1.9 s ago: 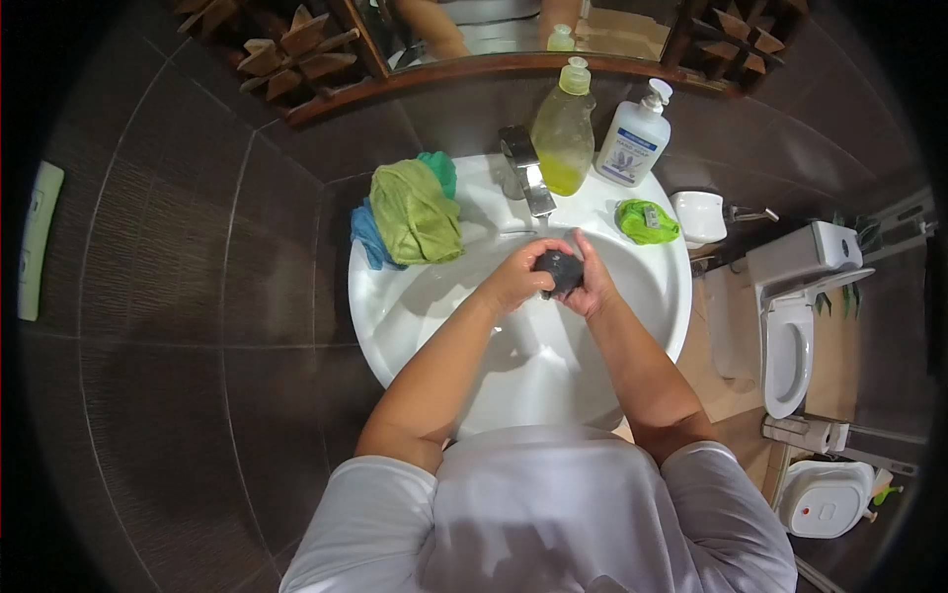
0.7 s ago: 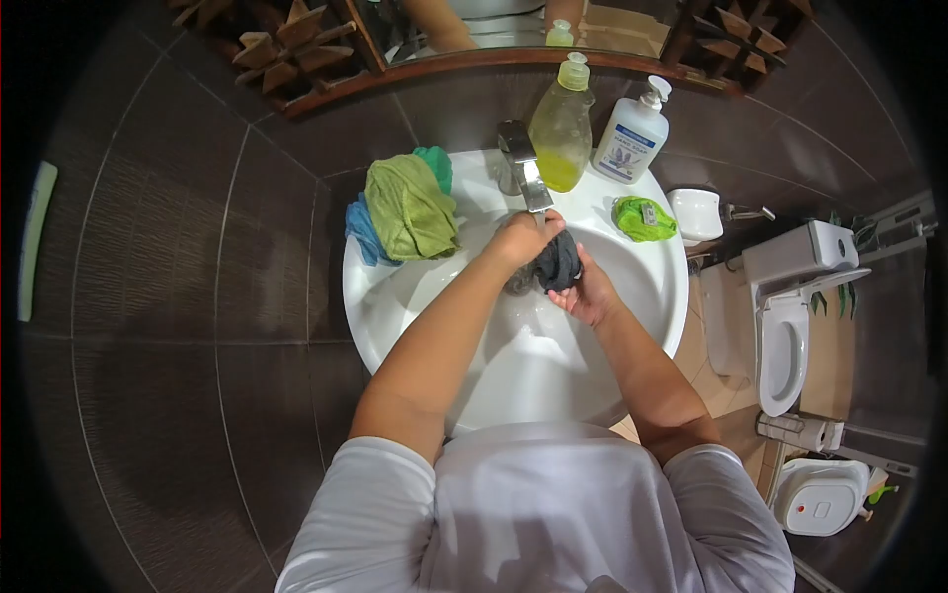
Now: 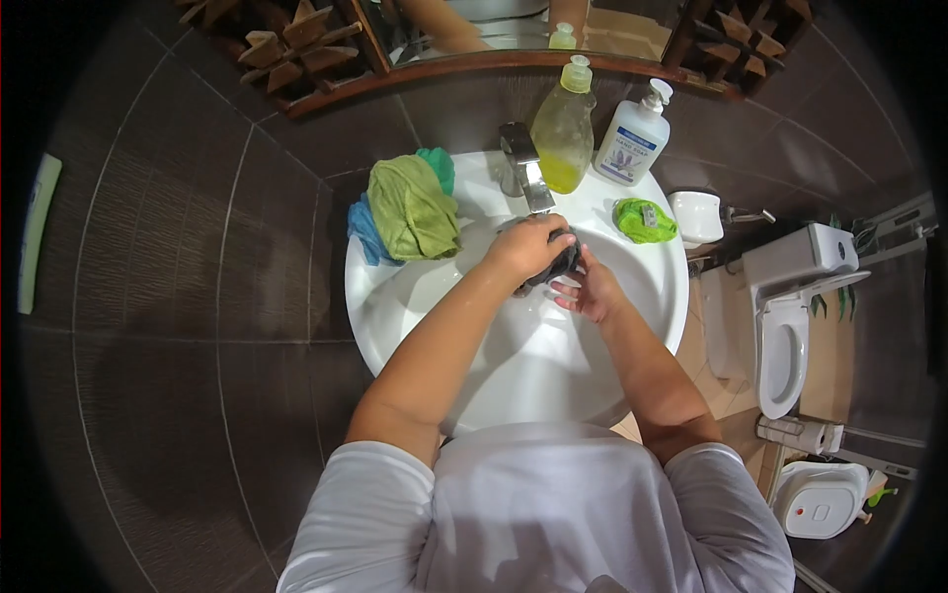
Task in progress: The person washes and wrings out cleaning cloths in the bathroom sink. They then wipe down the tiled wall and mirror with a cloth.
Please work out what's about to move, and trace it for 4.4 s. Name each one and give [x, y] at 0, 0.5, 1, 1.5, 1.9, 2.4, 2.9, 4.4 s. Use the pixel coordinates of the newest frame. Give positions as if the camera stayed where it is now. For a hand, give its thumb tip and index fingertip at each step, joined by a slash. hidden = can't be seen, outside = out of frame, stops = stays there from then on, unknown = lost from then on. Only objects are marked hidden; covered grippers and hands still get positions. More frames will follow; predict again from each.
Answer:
dark grey cloth: [558, 261] [556, 253] [527, 259] [550, 265] [521, 252] [554, 246] [544, 287] [618, 197]
left hand: [570, 236]/[559, 225] [563, 236]/[548, 215] [529, 269]/[517, 241] [545, 241]/[553, 258] [496, 223]/[508, 230] [527, 213]/[536, 216] [578, 269]/[597, 254] [395, 174]/[383, 159]
right hand: [583, 241]/[565, 254] [575, 254]/[570, 258] [533, 219]/[524, 225] [546, 231]/[557, 225] [542, 215]/[549, 211] [588, 202]/[575, 212] [484, 336]/[501, 330] [636, 197]/[662, 176]

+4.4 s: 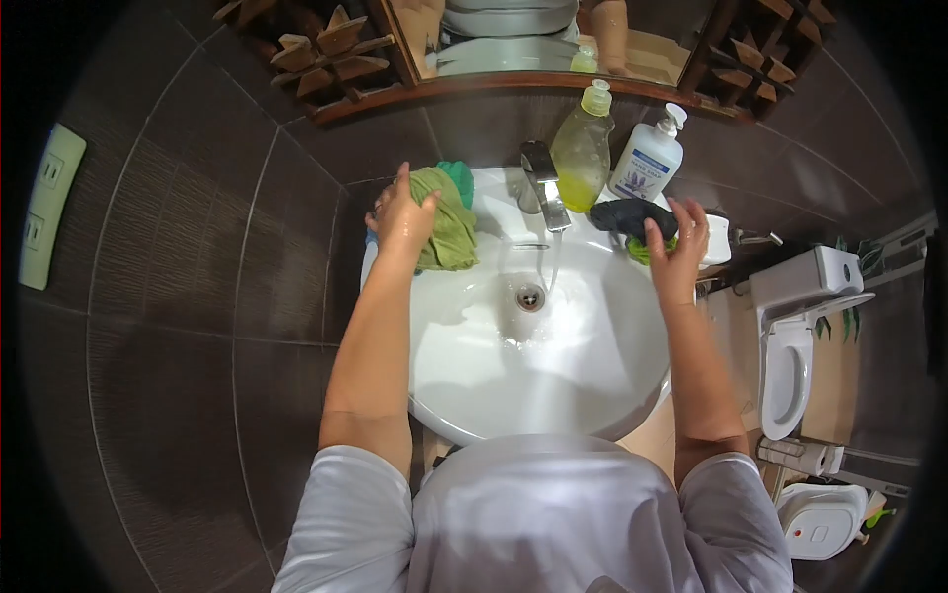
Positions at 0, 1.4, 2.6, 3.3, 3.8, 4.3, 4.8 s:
olive green cloth: [443, 222] [550, 269] [560, 300] [560, 285] [564, 297] [567, 287] [590, 260]
left hand: [417, 186]/[406, 170] [555, 269]/[552, 247] [571, 249]/[563, 247] [545, 236]/[549, 241] [564, 271]/[563, 261] [543, 292]/[544, 286] [563, 260]/[567, 253]
right hand: [649, 218]/[674, 199] [564, 246]/[572, 230] [572, 258]/[574, 240] [596, 234]/[586, 238] [573, 243]/[569, 239] [591, 229]/[586, 226] [661, 191]/[650, 183]

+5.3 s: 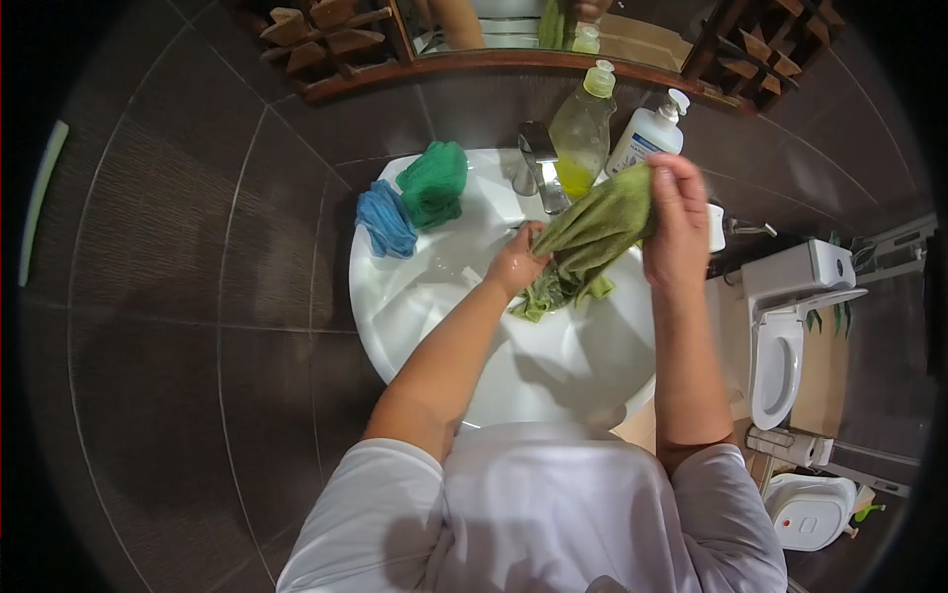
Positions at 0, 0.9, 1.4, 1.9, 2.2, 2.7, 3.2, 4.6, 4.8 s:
olive green cloth: [587, 237] [557, 279] [561, 280] [585, 243] [558, 254] [543, 279] [601, 234] [565, 263] [548, 268]
left hand: [554, 251]/[542, 225] [531, 238]/[531, 223] [549, 241]/[542, 237] [584, 276]/[576, 231] [548, 261]/[545, 231] [520, 256]/[535, 232] [566, 240]/[554, 203] [537, 224]/[540, 222] [544, 228]/[557, 227]
right hand: [664, 166]/[651, 155] [581, 232]/[600, 235] [574, 242]/[581, 228] [594, 215]/[599, 199] [575, 240]/[582, 217] [563, 287]/[552, 276] [647, 250]/[649, 226] [612, 221]/[596, 226] [554, 223]/[569, 238]

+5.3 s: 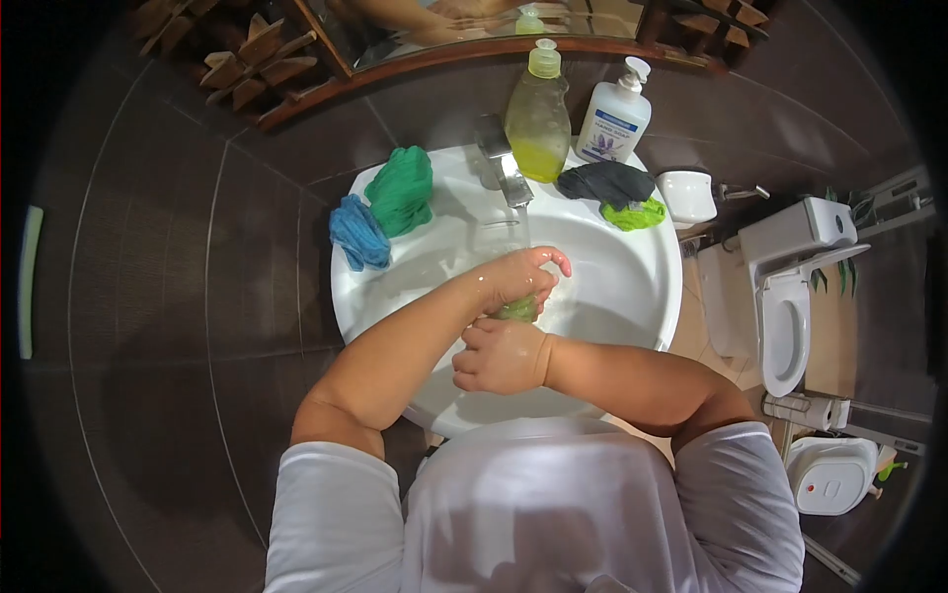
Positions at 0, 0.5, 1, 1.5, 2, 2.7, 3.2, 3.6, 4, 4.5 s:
olive green cloth: [517, 308] [524, 298] [530, 290] [533, 278] [528, 256] [567, 280] [514, 274] [555, 287] [565, 289] [542, 267]
left hand: [554, 282]/[566, 271] [565, 311]/[571, 304] [525, 251]/[515, 249] [529, 228]/[530, 236] [530, 231]/[542, 216] [556, 282]/[582, 270] [472, 239]/[481, 243] [545, 283]/[547, 266] [556, 328]/[584, 347] [524, 268]/[506, 258]
right hand: [475, 375]/[474, 369] [469, 381]/[463, 369] [541, 233]/[541, 211] [495, 208]/[498, 227] [586, 220]/[582, 225] [577, 234]/[540, 252] [519, 257]/[532, 250] [569, 221]/[558, 228] [570, 239]/[553, 251] [574, 225]/[573, 221]

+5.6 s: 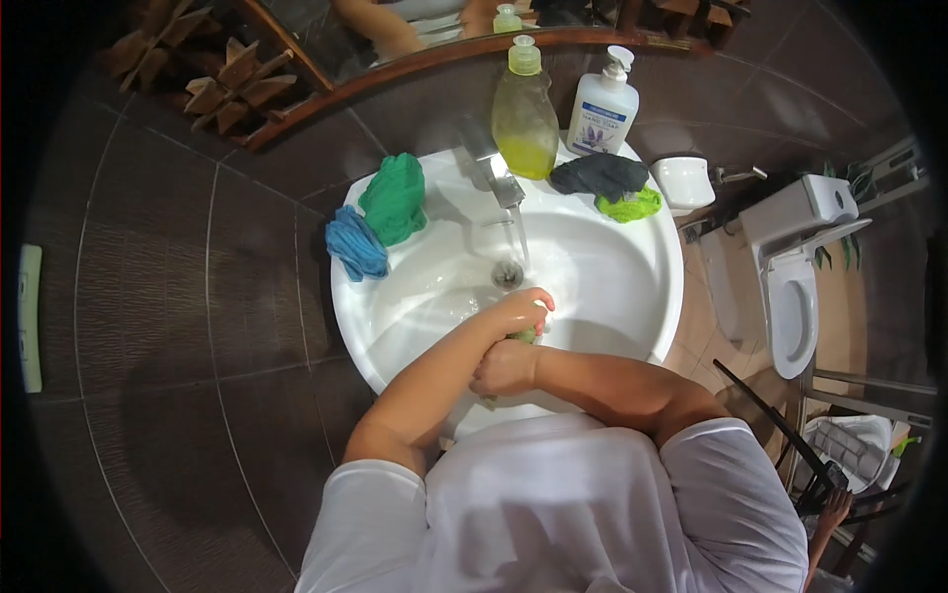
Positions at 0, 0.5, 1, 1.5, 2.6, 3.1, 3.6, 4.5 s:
olive green cloth: [523, 337] [657, 230] stops
blue cloth: [355, 243] [355, 243] [355, 243] [404, 248] [507, 260] [514, 293] [534, 248] [523, 261]
left hand: [547, 310]/[549, 311] [624, 280]/[616, 223] [458, 211]/[462, 198] [421, 254]/[398, 217] [501, 222]/[509, 230] [498, 230]/[515, 237] [536, 238]/[538, 235] [491, 216]/[511, 219]
right hand: [489, 375]/[478, 369] [690, 183]/[696, 163] [680, 203]/[690, 181] [516, 237]/[512, 227] [491, 228]/[500, 230] [485, 235]/[500, 236] [546, 222]/[525, 235] [526, 211]/[534, 225]

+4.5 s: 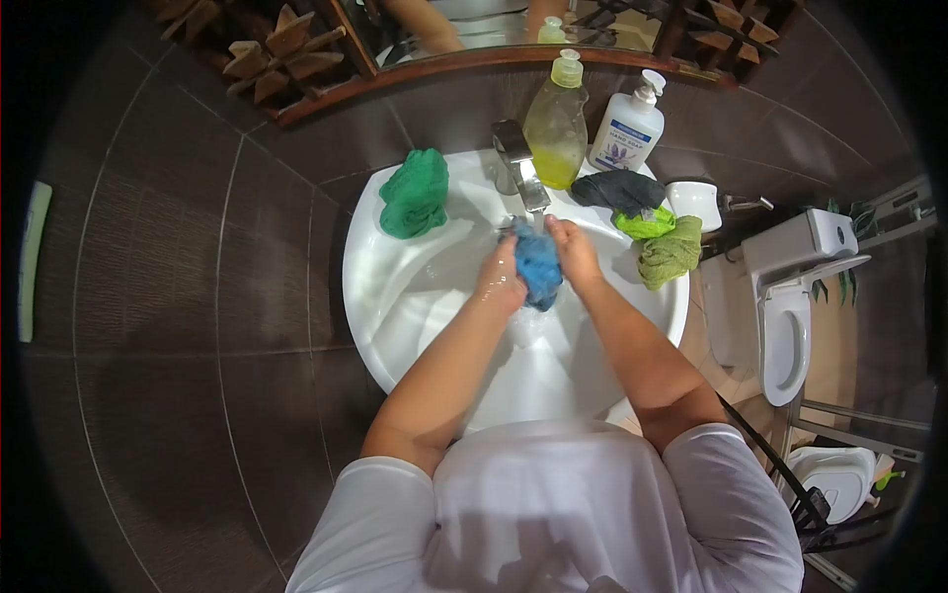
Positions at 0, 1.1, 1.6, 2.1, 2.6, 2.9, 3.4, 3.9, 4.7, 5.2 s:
blue cloth: [538, 267] [550, 272] [542, 266] [534, 277] [546, 260] [539, 268] [548, 250] [550, 253] [541, 237] [536, 255]
left hand: [512, 220]/[530, 225] [561, 245]/[558, 251] [540, 226]/[544, 235] [552, 219]/[537, 224] [545, 221]/[546, 210] [533, 235]/[536, 221] [519, 244]/[511, 234] [519, 239]/[519, 238] [524, 224]/[531, 219] [533, 230]/[524, 218]
right hand: [545, 219]/[551, 233] [563, 247]/[563, 232] [549, 227]/[563, 239] [546, 245]/[551, 228] [546, 231]/[558, 221] [540, 240]/[545, 228] [552, 227]/[555, 218] [557, 242]/[556, 228] [559, 238]/[548, 225] [554, 230]/[532, 244]

